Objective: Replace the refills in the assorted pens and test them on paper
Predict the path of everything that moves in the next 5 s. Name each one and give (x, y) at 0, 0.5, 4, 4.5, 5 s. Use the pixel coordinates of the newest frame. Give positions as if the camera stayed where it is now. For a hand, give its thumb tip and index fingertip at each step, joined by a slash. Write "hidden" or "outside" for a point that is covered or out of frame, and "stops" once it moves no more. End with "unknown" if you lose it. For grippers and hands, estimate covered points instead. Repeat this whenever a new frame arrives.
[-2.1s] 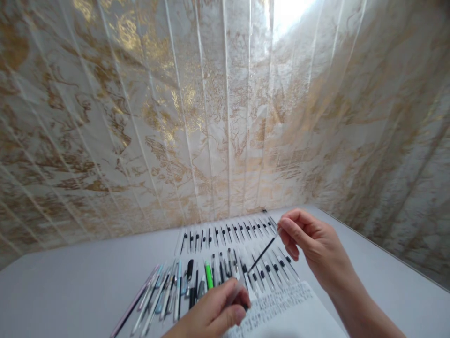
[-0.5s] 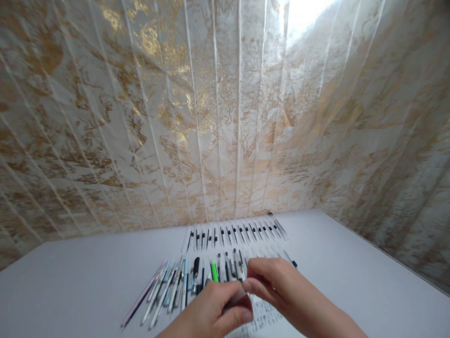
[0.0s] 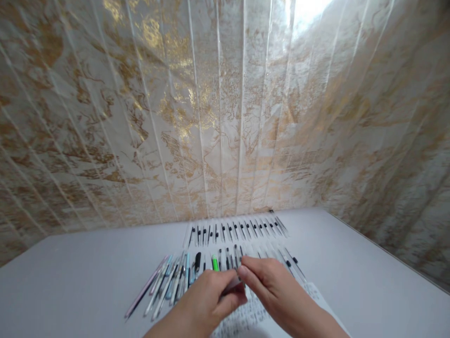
translucent gel pen: (231, 284) (229, 281) hidden hidden outside

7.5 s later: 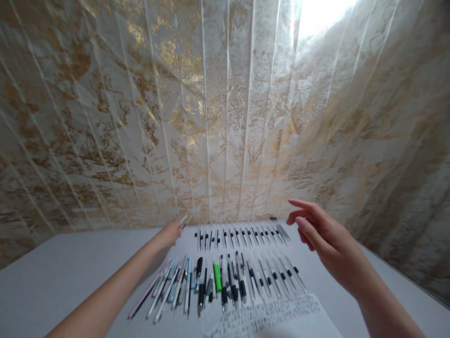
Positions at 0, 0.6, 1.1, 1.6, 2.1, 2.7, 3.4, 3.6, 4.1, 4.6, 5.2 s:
translucent gel pen: (183, 222) hidden hidden (217, 274) (218, 275) (219, 276) (225, 285) (226, 287) (226, 292) (217, 282) (218, 288)
thin black ink refill: (198, 241) (244, 251) (245, 246) (238, 252) (241, 255) hidden hidden hidden hidden hidden hidden
small black pen end plug: (195, 235) (195, 235) hidden hidden hidden hidden (236, 272) (238, 276) (235, 285) (230, 277) (231, 279)
left hand: (194, 227)/(191, 227) (197, 235)/(197, 236) (200, 237)/(201, 239) (223, 281)/(219, 288) (223, 287)/(220, 292) (229, 288)/(229, 292) (234, 293)/(235, 304) (235, 293)/(235, 307) (230, 299)/(230, 328) (224, 287)/(224, 310) (225, 293)/(223, 315)
right hand: (296, 219)/(287, 206) (258, 226)/(255, 238) (263, 225)/(258, 236) (258, 231)/(252, 243) (259, 234)/(254, 246) (234, 271)/(231, 251) (241, 274)/(235, 274) (244, 281)/(233, 281) (234, 280)/(240, 292) (227, 271)/(234, 290) (227, 268)/(242, 294)

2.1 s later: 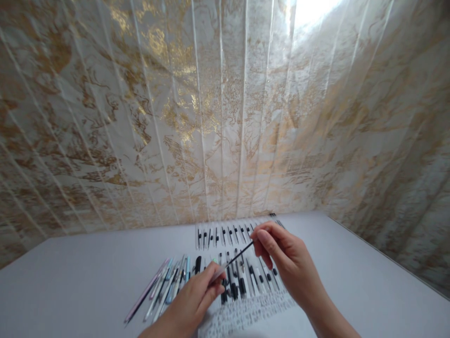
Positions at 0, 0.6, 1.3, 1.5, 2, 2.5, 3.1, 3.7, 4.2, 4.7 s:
translucent gel pen: (217, 274) (217, 275) (224, 285) (225, 286) (225, 292) (216, 282) (217, 288) (219, 286) (220, 279) (219, 276)
small black pen end plug: hidden hidden (236, 270) (238, 274) (235, 282) (230, 274) (231, 276) (232, 278) (230, 263) (228, 249)
left hand: (222, 285)/(219, 291) (228, 288)/(228, 291) (233, 292)/(235, 303) (234, 292)/(235, 306) (229, 299)/(230, 329) (223, 286)/(223, 309) (224, 293)/(223, 315) (224, 291)/(224, 313) (222, 286)/(218, 306) (236, 283)/(231, 274)
right hand: (257, 232)/(253, 244) (233, 270)/(230, 249) (240, 272)/(234, 273) (243, 279)/(232, 280) (233, 280)/(239, 291) (225, 271)/(234, 289) (225, 267)/(242, 293) (227, 269)/(238, 285) (227, 263)/(239, 281) (221, 258)/(237, 266)

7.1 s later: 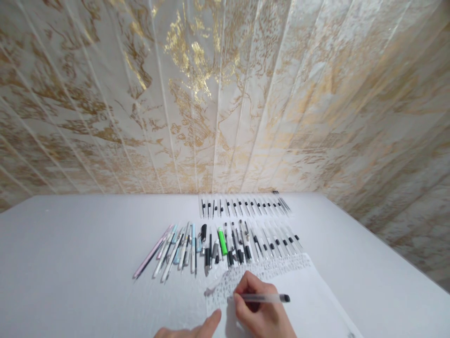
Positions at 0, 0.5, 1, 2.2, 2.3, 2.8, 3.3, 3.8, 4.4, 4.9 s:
translucent gel pen: (262, 299) (264, 312) (267, 335) (294, 203) (296, 203) (296, 203) (296, 203) (296, 203) hidden hidden
translucent gel pen: (200, 207) (200, 207) (200, 207) (200, 207) (200, 207) (196, 198) (192, 189) (202, 196) (225, 211) (263, 277)
thin black ink refill: (202, 209) (202, 209) (202, 209) (202, 209) hidden hidden hidden hidden hidden (259, 226)
small black pen end plug: (285, 298) (281, 293) (277, 287) hidden hidden hidden hidden hidden hidden hidden

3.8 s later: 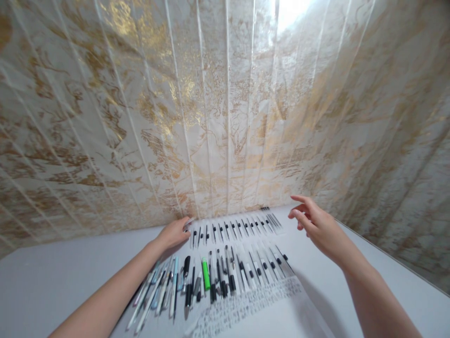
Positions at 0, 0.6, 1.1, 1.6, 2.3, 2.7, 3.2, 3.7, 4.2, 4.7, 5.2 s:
translucent gel pen: (182, 228) (194, 244) (217, 312) (203, 289) (195, 282) (206, 296) (207, 297) (210, 295) (207, 292) stops
left hand: (193, 230)/(192, 225) (200, 243)/(201, 251) (229, 312)/(229, 321) (221, 293)/(220, 304) (214, 280)/(216, 290) (221, 288)/(219, 299) (218, 295)/(218, 303) (212, 296)/(219, 293) (211, 293)/(215, 295) (211, 294)/(215, 298) (213, 290)/(214, 299)
right hand: (294, 211)/(289, 200) (252, 227)/(245, 220) (251, 227)/(249, 241) (218, 267)/(215, 267) (219, 279)/(217, 288) (226, 288)/(215, 288) (224, 287)/(214, 293) (214, 271)/(235, 301) (214, 273)/(229, 297) (214, 276)/(225, 292) (216, 269)/(229, 290)

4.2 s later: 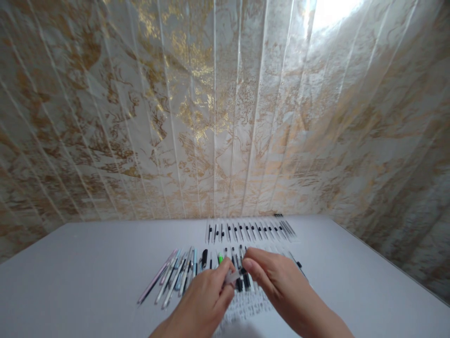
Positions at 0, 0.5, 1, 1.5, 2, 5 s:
left hand: (232, 281)/(235, 284) (233, 281)/(235, 287) (234, 279)/(234, 287) (228, 276)/(232, 283) (220, 277)/(227, 270) (201, 276)/(210, 274)

